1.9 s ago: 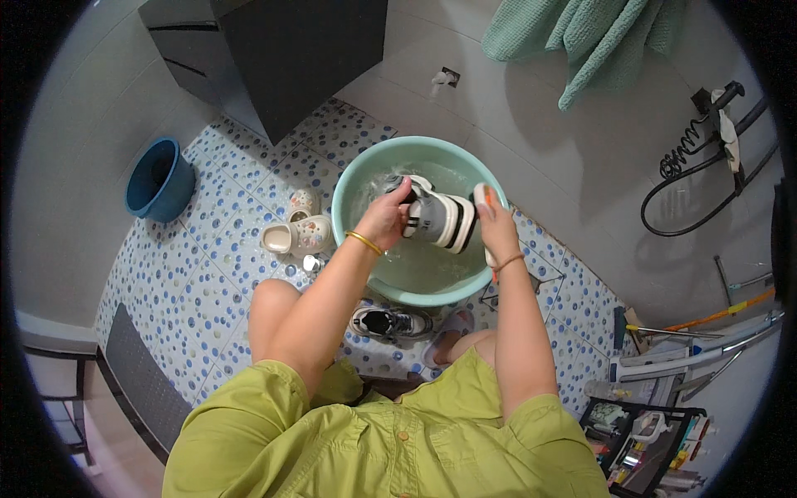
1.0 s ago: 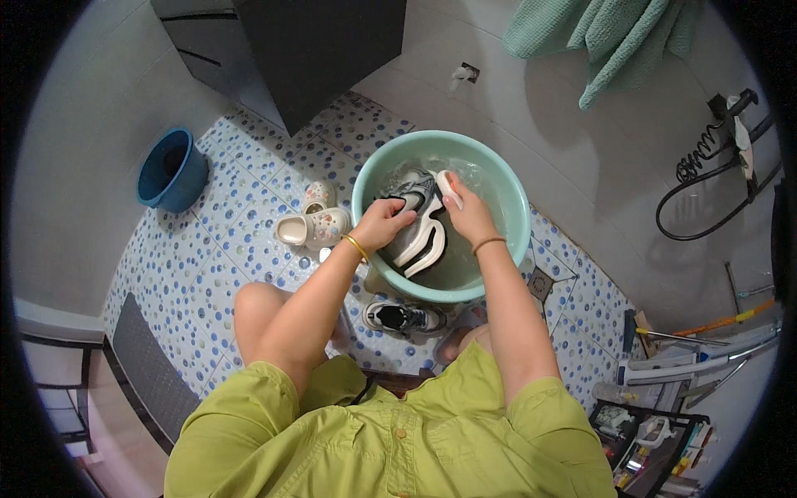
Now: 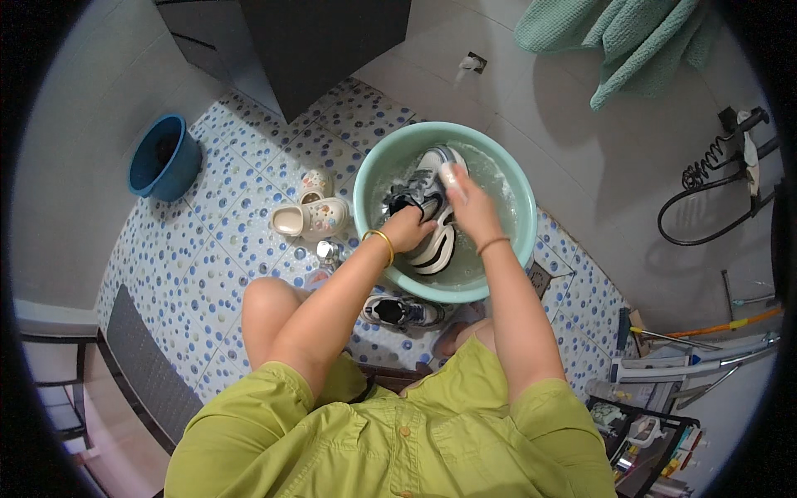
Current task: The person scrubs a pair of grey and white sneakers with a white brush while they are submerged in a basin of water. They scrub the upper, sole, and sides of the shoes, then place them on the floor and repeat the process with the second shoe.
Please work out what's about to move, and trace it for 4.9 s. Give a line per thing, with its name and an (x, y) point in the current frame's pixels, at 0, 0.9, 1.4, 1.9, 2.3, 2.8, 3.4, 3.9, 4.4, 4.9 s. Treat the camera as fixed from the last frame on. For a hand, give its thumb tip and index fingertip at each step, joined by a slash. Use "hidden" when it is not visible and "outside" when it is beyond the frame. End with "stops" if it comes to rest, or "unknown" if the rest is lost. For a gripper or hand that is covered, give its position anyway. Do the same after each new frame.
grey and white sneaker: (427, 207) (465, 185) (468, 170) (471, 155) (483, 169) (503, 160) (459, 155) (497, 158) (492, 154) (287, 158)
white scrub brush: (451, 183) (507, 185) (521, 183) (565, 190) (528, 191) (545, 214) (481, 217) (542, 209) (549, 208) (522, 198)
left hand: (435, 228)/(423, 226) (451, 207)/(458, 192) (435, 174)/(452, 188) (438, 151)/(468, 162) (466, 182)/(448, 179) (446, 158)/(456, 162) (445, 170)/(451, 166) (440, 144)/(463, 151) (470, 146)/(465, 138) (271, 162)/(269, 159)
right hand: (457, 195)/(462, 168) (505, 177)/(483, 178) (488, 187)/(499, 172) (527, 191)/(529, 156) (509, 191)/(511, 176) (497, 210)/(516, 184) (466, 221)/(484, 215) (487, 215)/(504, 180) (555, 198)/(540, 163) (533, 173)/(517, 181)

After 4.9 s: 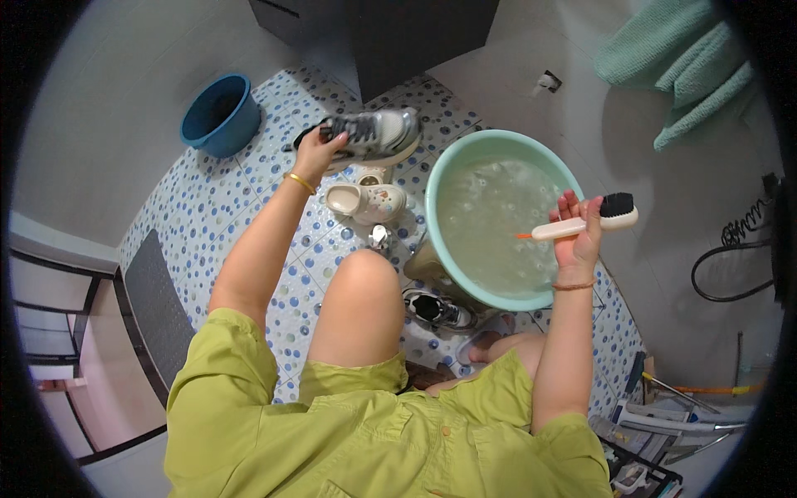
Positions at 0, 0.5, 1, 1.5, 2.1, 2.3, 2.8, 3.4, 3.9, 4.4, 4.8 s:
grey and white sneaker: (364, 136) (322, 234) (328, 248) (347, 239) stops
grey and white sneaker: (438, 310) (438, 310) (438, 310) (438, 310) (438, 310) (438, 310) (405, 310) (431, 321) (397, 282) (540, 197) (570, 204)
white scrub brush: (585, 220) (578, 220) (576, 219) (574, 216) (555, 216) (547, 219) (558, 230) (542, 213) (549, 221) (624, 219) (651, 238)
left hand: (345, 136)/(343, 133) (309, 233)/(306, 229) (318, 248)/(308, 244) (336, 238)/(327, 239) (374, 191)/(374, 195) (433, 294)/(420, 290) (436, 328)/(433, 321) (440, 314)/(421, 293) (390, 283)/(366, 274) (522, 220)/(511, 197) (528, 247)/(551, 230)
right hand: (600, 199)/(582, 204) (596, 195)/(581, 214) (593, 195)/(578, 215) (587, 193)/(574, 213) (547, 202)/(545, 204) (544, 199)/(541, 204) (560, 215)/(543, 213) (535, 203)/(526, 203) (536, 213)/(528, 214) (591, 227)/(602, 205) (626, 245)/(636, 225)

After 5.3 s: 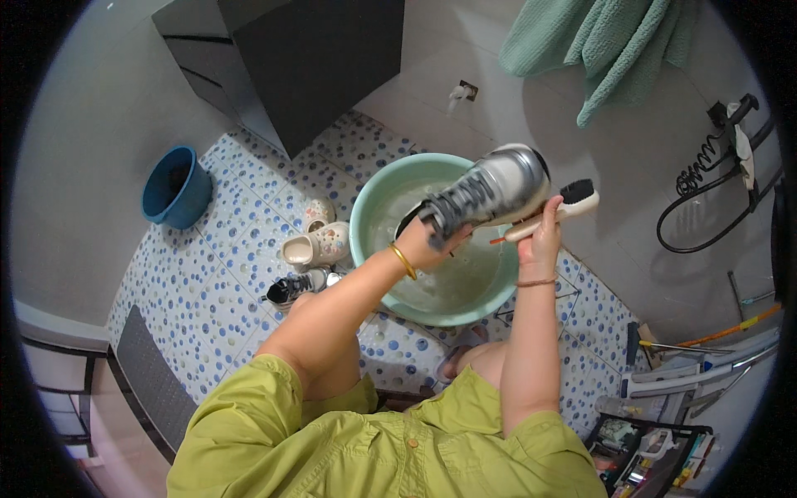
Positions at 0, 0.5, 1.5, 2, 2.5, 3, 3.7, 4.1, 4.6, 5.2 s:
grey and white sneaker: (479, 197) (448, 211) (459, 196) (470, 196) (461, 182) (320, 166) (315, 208) (321, 211) (315, 210) (275, 244)
white scrub brush: (557, 210) (501, 166) (520, 195) (531, 204) (520, 199) (498, 200) (480, 205) (484, 207) (480, 205) (467, 205)
left hand: (466, 230)/(467, 220) (438, 194)/(450, 201) (420, 171)/(457, 182) (437, 167)/(428, 205) (429, 175)/(448, 190) (310, 197)/(300, 192) (296, 222)/(299, 221) (303, 225)/(299, 209) (298, 218)/(291, 209) (272, 256)/(271, 247)
right hand: (559, 198)/(543, 193) (488, 187)/(510, 170) (479, 216)/(499, 206) (489, 220)/(506, 211) (492, 209)/(496, 203) (482, 197)/(483, 204) (471, 197)/(468, 206) (477, 202)/(475, 211) (472, 202)/(472, 212) (463, 204)/(461, 213)

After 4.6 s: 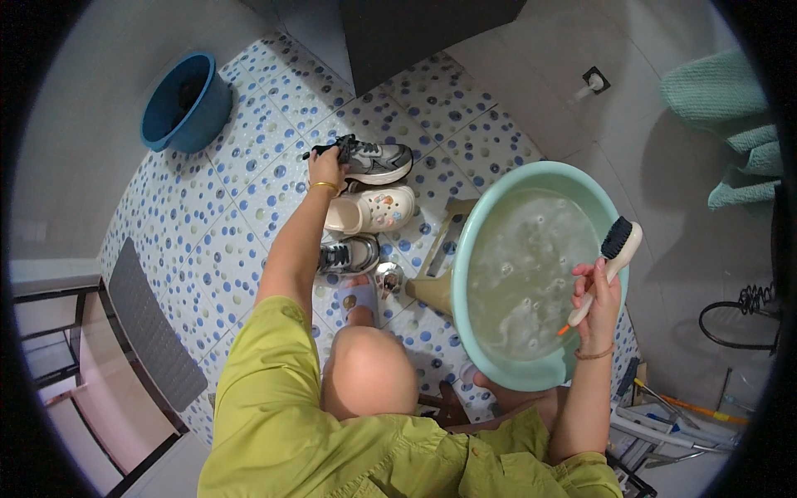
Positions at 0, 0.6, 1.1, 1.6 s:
grey and white sneaker: (369, 162) (306, 192) (308, 184) (308, 184)
white scrub brush: (609, 265) (594, 257) (586, 256) (594, 283)
left hand: (344, 168)/(336, 154) (300, 206)/(300, 195) (354, 197)/(350, 181) (566, 328)/(559, 310)
right hand: (603, 259)/(595, 266) (591, 255)/(583, 261) (578, 262)/(569, 252) (603, 295)/(576, 280)

